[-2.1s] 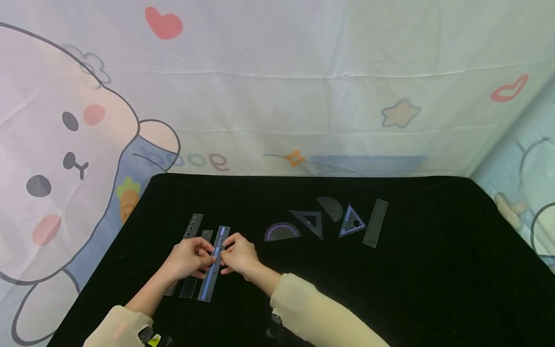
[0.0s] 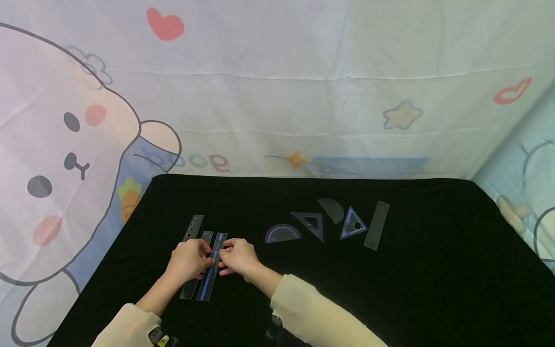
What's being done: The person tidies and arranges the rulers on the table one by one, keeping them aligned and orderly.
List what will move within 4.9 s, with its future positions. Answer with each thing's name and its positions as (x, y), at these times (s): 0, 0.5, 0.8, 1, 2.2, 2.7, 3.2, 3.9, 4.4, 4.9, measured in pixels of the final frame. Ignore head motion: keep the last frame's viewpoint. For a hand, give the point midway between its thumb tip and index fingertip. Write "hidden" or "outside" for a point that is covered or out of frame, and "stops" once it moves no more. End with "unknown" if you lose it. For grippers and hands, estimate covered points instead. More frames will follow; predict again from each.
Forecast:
left hand: (215, 252) (215, 252) (214, 249) (215, 246) (241, 233) (256, 228) (277, 221) (311, 218) (335, 222) (355, 226)
right hand: (223, 243) (223, 243) (221, 243) (221, 243) (256, 234) (283, 226) (309, 217) (345, 207) (369, 207) (378, 212)

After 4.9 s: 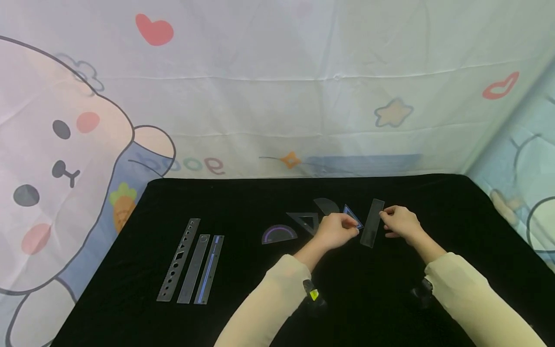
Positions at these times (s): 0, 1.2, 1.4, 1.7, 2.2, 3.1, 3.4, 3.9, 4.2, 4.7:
plain clear straight ruler: (372, 223) (377, 220) (377, 221) (380, 221) (380, 223) (373, 227) (368, 230) (356, 233) (350, 233) (337, 234)
left hand: (351, 224) (366, 221) (366, 221) (367, 221) (367, 221) (362, 221) (357, 224) (345, 227) (339, 229) (327, 228)
right hand: (374, 210) (375, 215) (374, 217) (373, 220) (371, 221) (366, 223) (361, 225) (351, 229) (345, 230) (335, 224)

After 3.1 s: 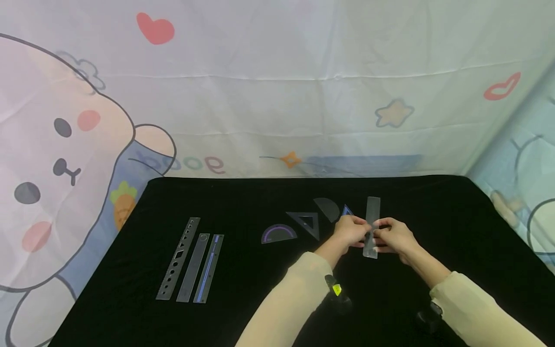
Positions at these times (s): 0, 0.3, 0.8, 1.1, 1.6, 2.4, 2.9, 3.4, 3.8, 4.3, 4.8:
plain clear straight ruler: (372, 227) (367, 229) (355, 232) (348, 233) (335, 233) (310, 243) (288, 244) (269, 250) (256, 253) (243, 259) (234, 262)
left hand: (362, 222) (357, 224) (345, 228) (339, 229) (327, 228) (302, 238) (282, 240) (264, 243) (252, 246) (240, 251) (232, 254)
right hand: (366, 223) (361, 225) (351, 230) (345, 230) (335, 224) (311, 226) (291, 227) (274, 232) (262, 234) (250, 240) (242, 244)

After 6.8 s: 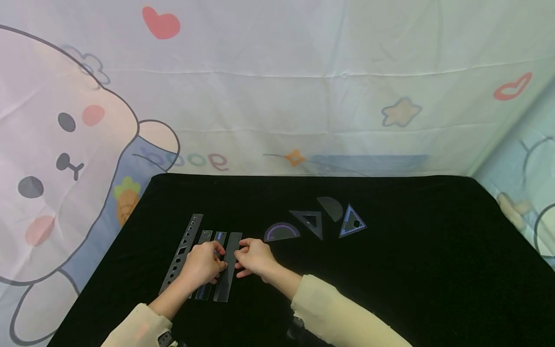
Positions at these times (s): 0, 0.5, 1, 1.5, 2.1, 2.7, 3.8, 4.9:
plain clear straight ruler: (229, 266) (236, 242) stops
left hand: (228, 255) (228, 250) (241, 238) (257, 221) (268, 208) (277, 203) (293, 204) (293, 204)
right hand: (237, 243) (241, 241) (253, 230) (277, 217) (305, 207) (317, 206) (316, 206) (315, 210)

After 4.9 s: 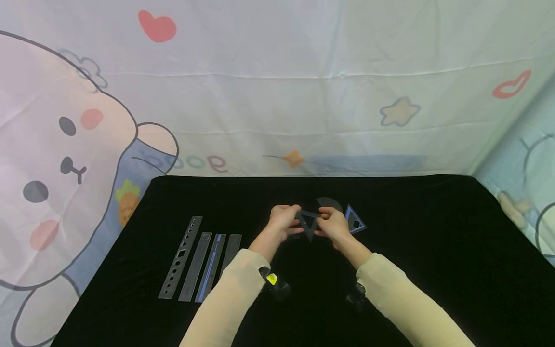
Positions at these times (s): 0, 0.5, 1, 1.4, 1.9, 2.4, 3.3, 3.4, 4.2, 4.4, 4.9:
clear triangular set square: (308, 222) (306, 219) (303, 224) (302, 233) (298, 239) (293, 241) (279, 261) (278, 262) (268, 284) (266, 287) (265, 291)
left hand: (292, 205) (288, 205) (286, 208) (288, 221) (285, 229) (280, 234) (270, 251) (269, 252) (260, 273) (259, 276) (257, 278)
right hand: (314, 211) (311, 208) (307, 211) (302, 216) (298, 221) (295, 232) (283, 248) (282, 250) (274, 270) (272, 273) (271, 276)

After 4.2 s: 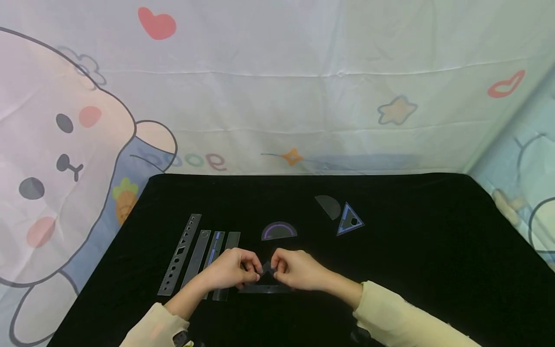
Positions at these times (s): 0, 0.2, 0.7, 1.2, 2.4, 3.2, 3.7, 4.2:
left hand: (259, 270) (258, 273) (256, 275) (256, 273) (255, 271) (259, 262) (271, 248) (285, 230)
right hand: (273, 267) (271, 270) (270, 273) (269, 270) (268, 268) (272, 262) (282, 251) (294, 239)

